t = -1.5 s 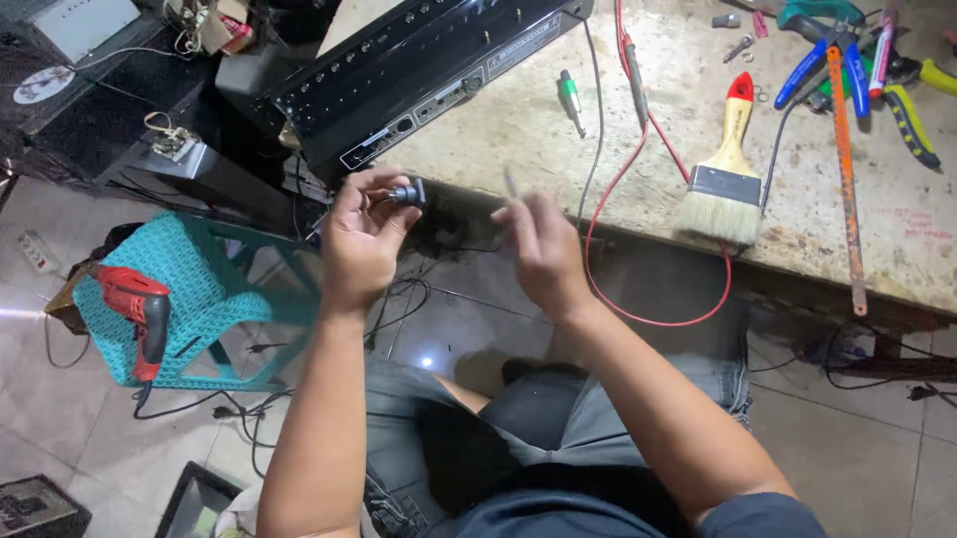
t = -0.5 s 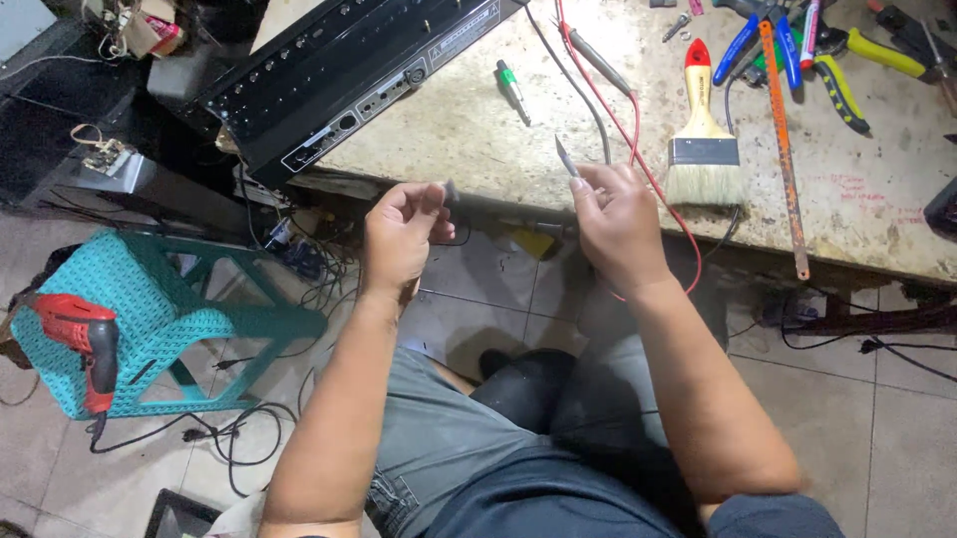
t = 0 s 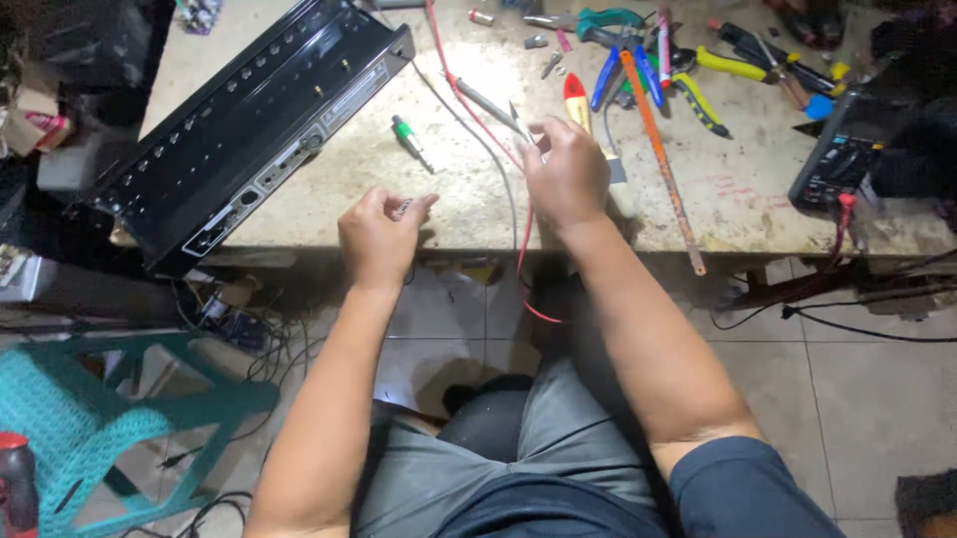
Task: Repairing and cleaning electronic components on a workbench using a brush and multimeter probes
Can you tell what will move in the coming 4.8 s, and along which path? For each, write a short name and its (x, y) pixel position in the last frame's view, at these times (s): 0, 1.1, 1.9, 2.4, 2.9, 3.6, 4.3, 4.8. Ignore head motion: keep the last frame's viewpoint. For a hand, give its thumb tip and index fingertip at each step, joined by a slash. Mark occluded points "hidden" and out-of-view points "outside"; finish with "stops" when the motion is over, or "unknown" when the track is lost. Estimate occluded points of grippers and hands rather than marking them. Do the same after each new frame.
small dark connector socket: (404, 208) (415, 215) (420, 217) stops
orange hacksaw blade: (661, 158) (662, 161) (469, 290) (462, 289) (469, 287) (468, 286) (470, 285) (477, 296)
white pen-shaped craft knife: (528, 138) (632, 167) stops
left hand: (428, 200)/(402, 207) (409, 215)/(408, 205) (421, 222)/(421, 206) (423, 221)/(419, 211) (423, 220)/(419, 212) (425, 228)/(420, 218) (414, 224)/(421, 217) (417, 224)/(422, 218)
right hand: (530, 146)/(531, 130) (660, 134)/(667, 131) (455, 264)/(447, 237) (447, 264)/(444, 240) (451, 261)/(447, 236) (447, 259)/(443, 235) (450, 260)/(446, 240) (459, 267)/(457, 249)

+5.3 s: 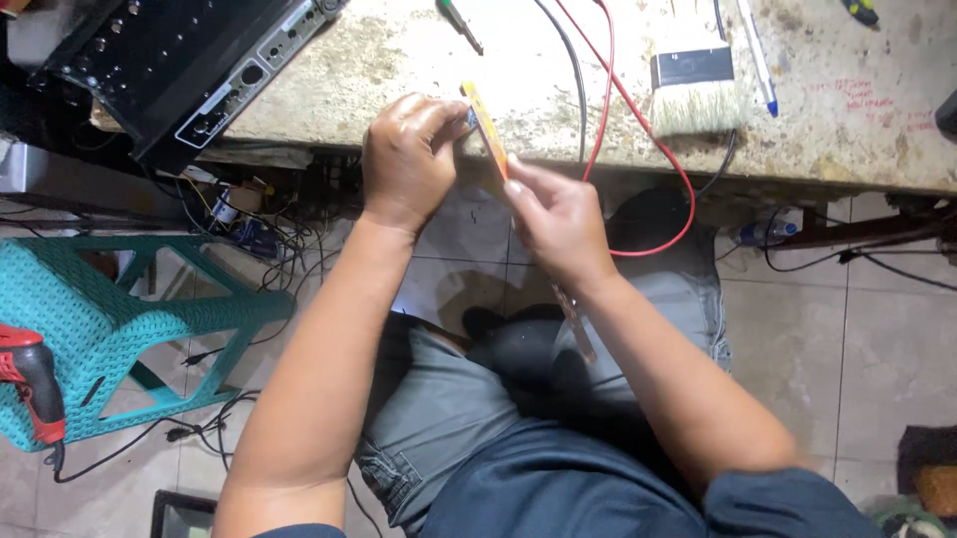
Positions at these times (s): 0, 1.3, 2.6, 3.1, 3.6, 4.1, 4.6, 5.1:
orange hacksaw blade: (528, 221) (523, 209) (517, 211) (517, 203) (519, 217) (521, 224) (515, 221) (511, 199)
right hand: (507, 184)/(505, 161) (502, 170)/(500, 148) (497, 172)/(491, 149) (495, 165)/(487, 144) (498, 176)/(497, 158) (501, 184)/(500, 163) (498, 181)/(498, 158) (492, 160)/(485, 139)

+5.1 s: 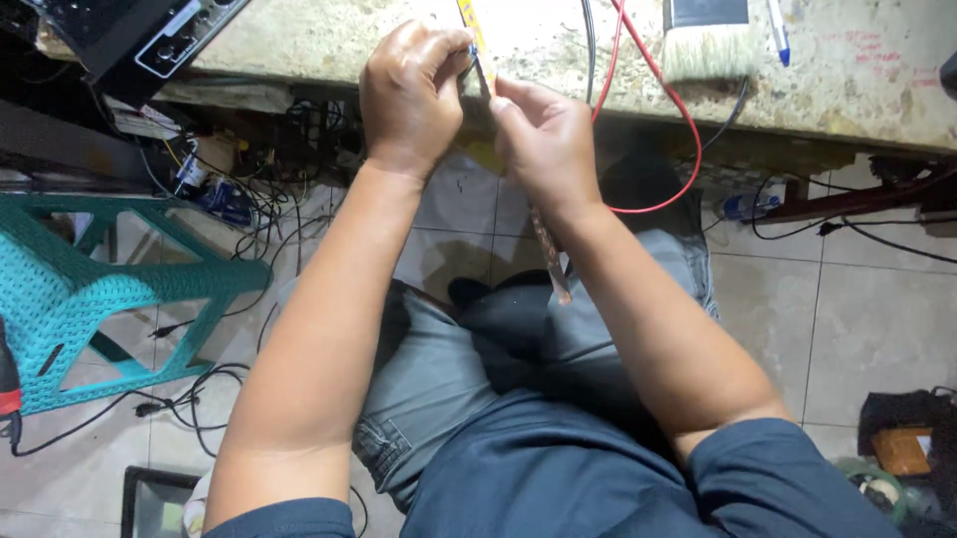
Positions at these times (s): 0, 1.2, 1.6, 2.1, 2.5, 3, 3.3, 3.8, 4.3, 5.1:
small dark connector socket: (471, 51) (470, 49) (469, 49) (470, 49) (469, 46) (467, 45) (469, 50) (454, 50) (434, 71) (359, 96)
orange hacksaw blade: (513, 145) (498, 149) (493, 156) (503, 163) (517, 169) (537, 146) (681, 179) outside outside outside
wide paintbrush with red-tipped handle: (706, 24) (706, 24) (706, 24) (706, 24) (706, 24) (706, 24) (706, 24) (706, 24) (706, 24) outside
left hand: (455, 55)/(471, 38) (456, 56)/(468, 37) (457, 54)/(467, 38) (455, 55)/(467, 40) (454, 46)/(467, 35) (456, 52)/(467, 37) (460, 53)/(467, 36) (459, 89)/(469, 78) (421, 76)/(425, 58) (358, 100)/(355, 87)
right hand: (495, 99)/(486, 78) (489, 104)/(480, 83) (489, 116)/(483, 95) (487, 119)/(479, 97) (489, 120)/(484, 95) (486, 108)/(479, 86) (562, 105)/(558, 82) (852, 48)/outside outside outside

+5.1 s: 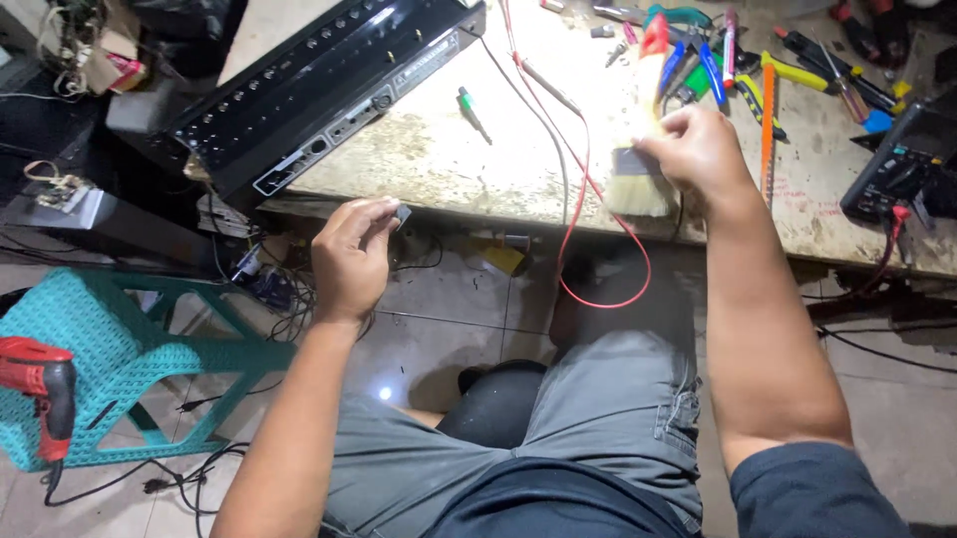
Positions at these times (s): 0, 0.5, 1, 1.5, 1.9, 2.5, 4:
small dark connector socket: (401, 214) (329, 239) (329, 247) (427, 192) (434, 177) (434, 175) (443, 187)
white pen-shaped craft knife: (696, 160) (696, 160) (696, 160) (689, 130) (567, 195) (464, 183) (478, 198)
wide paintbrush with red-tipped handle: (643, 134) (399, 240) (463, 160) (600, 149) stops
left hand: (400, 216)/(399, 208) (324, 249)/(330, 246) (319, 258)/(314, 242) (435, 207)/(416, 181) (433, 180)/(429, 170) (434, 178)/(431, 162) (445, 202)/(452, 191)
right hand: (634, 147)/(648, 138) (383, 235)/(378, 219) (470, 187)/(469, 138) (687, 146)/(694, 139) (549, 199)/(550, 181) (472, 219)/(464, 194) (485, 223)/(479, 209)

